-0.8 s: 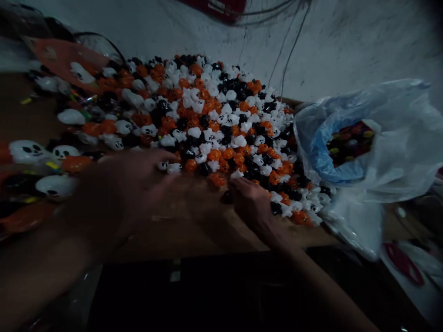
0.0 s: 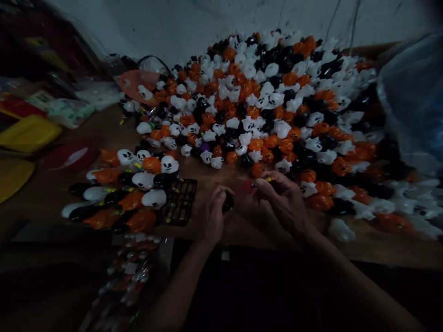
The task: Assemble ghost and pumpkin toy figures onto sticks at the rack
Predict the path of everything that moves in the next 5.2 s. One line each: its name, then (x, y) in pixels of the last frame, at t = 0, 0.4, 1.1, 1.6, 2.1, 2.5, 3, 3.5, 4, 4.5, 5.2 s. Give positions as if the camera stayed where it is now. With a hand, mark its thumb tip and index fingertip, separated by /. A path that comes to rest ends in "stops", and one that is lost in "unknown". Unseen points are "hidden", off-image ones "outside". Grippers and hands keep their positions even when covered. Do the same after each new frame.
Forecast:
black toy figure: (228, 201) (225, 212) (223, 216) (222, 219) (188, 208) (186, 206) (187, 219) (187, 229) (189, 201) (179, 213) (185, 208)
toy stick with red collar: (252, 186) (236, 208) (238, 219) (239, 226) (189, 223) (189, 219) (196, 224) (200, 232) (186, 216) hidden hidden
left hand: (224, 194)/(233, 196) (217, 196)/(231, 208) (247, 212)/(242, 236) (232, 213)/(230, 220) (179, 230)/(182, 220) (179, 228)/(183, 218) (187, 241)/(181, 222) (194, 236)/(191, 219) (174, 240)/(174, 227) (161, 258)/(159, 244) (149, 230)/(144, 205)
right hand: (260, 181)/(258, 184) (244, 201)/(242, 202) (261, 243)/(244, 230) (248, 235)/(235, 227) (189, 227)/(184, 227) (188, 224)/(183, 225) (203, 225)/(202, 226) (209, 233)/(199, 231) (181, 223)/(180, 218) (187, 225)/(179, 223) (187, 222)/(179, 221)

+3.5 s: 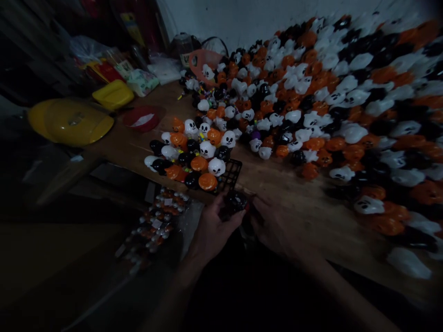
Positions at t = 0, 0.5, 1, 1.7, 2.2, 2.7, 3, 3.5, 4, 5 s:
black toy figure: (235, 202) (238, 178) (225, 186) (231, 182) (230, 185) hidden hidden hidden hidden hidden
toy stick with red collar: (246, 208) (234, 191) hidden hidden hidden hidden hidden hidden hidden hidden
left hand: (244, 209)/(239, 194) (217, 209)/(217, 198) (215, 217)/(218, 204) (210, 191)/(214, 167) (200, 203)/(201, 184) (233, 182)/(243, 171) (250, 181)/(263, 161) (292, 157)/(287, 138) unknown
right hand: (253, 212)/(244, 208) (229, 195)/(227, 191) (232, 199)/(225, 195) (232, 197)/(225, 194) (233, 199)/(225, 197) (234, 201)/(226, 192) (314, 159)/(307, 157) (327, 167)/(320, 164) outside (226, 83)/(224, 87)

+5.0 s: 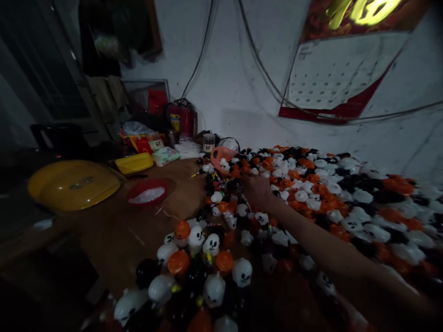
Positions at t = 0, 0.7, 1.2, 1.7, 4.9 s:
white ghost figure: hidden hidden outside (293, 328) outside
orange pumpkin figure: hidden (301, 293) outside outside hidden
toy stick with dark collar: hidden (333, 249) outside outside hidden
right hand: (245, 186)/(242, 186) (344, 236)/(337, 243) outside outside unknown

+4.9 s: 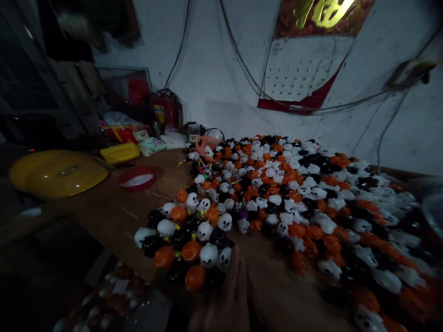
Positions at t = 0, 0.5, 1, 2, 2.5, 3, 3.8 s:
orange pumpkin figure: hidden hidden (260, 292) (248, 238) (260, 236) (255, 254) (250, 234)
toy stick with dark collar: hidden (236, 181) (240, 174) (259, 254) (262, 261) (265, 273) (252, 253)

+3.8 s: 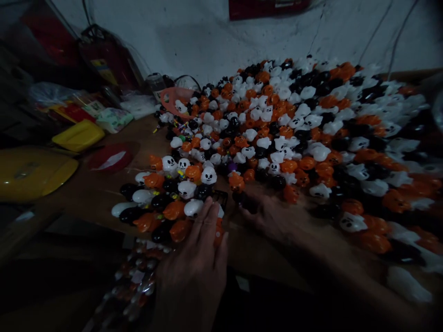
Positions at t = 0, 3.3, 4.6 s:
orange pumpkin figure: (236, 182) (219, 194) (219, 194)
toy stick with red collar: hidden (193, 113) (246, 198)
left hand: (219, 232)/(216, 203) (252, 222)/(255, 214) (212, 211)/(221, 188)
right hand: (244, 208)/(238, 205) (198, 122)/(202, 126) (253, 204)/(246, 203)

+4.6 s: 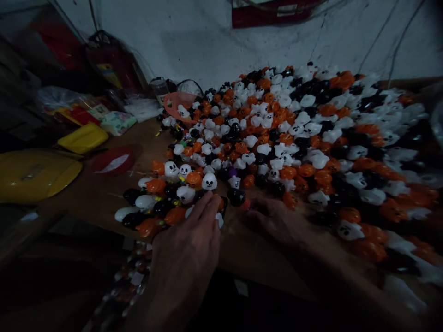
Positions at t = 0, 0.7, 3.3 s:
black toy figure: (236, 196) (244, 206) hidden
left hand: (213, 220)/(222, 196) (216, 221)/(222, 196) (260, 233)/(262, 223)
right hand: (252, 211)/(246, 211) (256, 218)/(244, 207) (236, 195)/(233, 196)

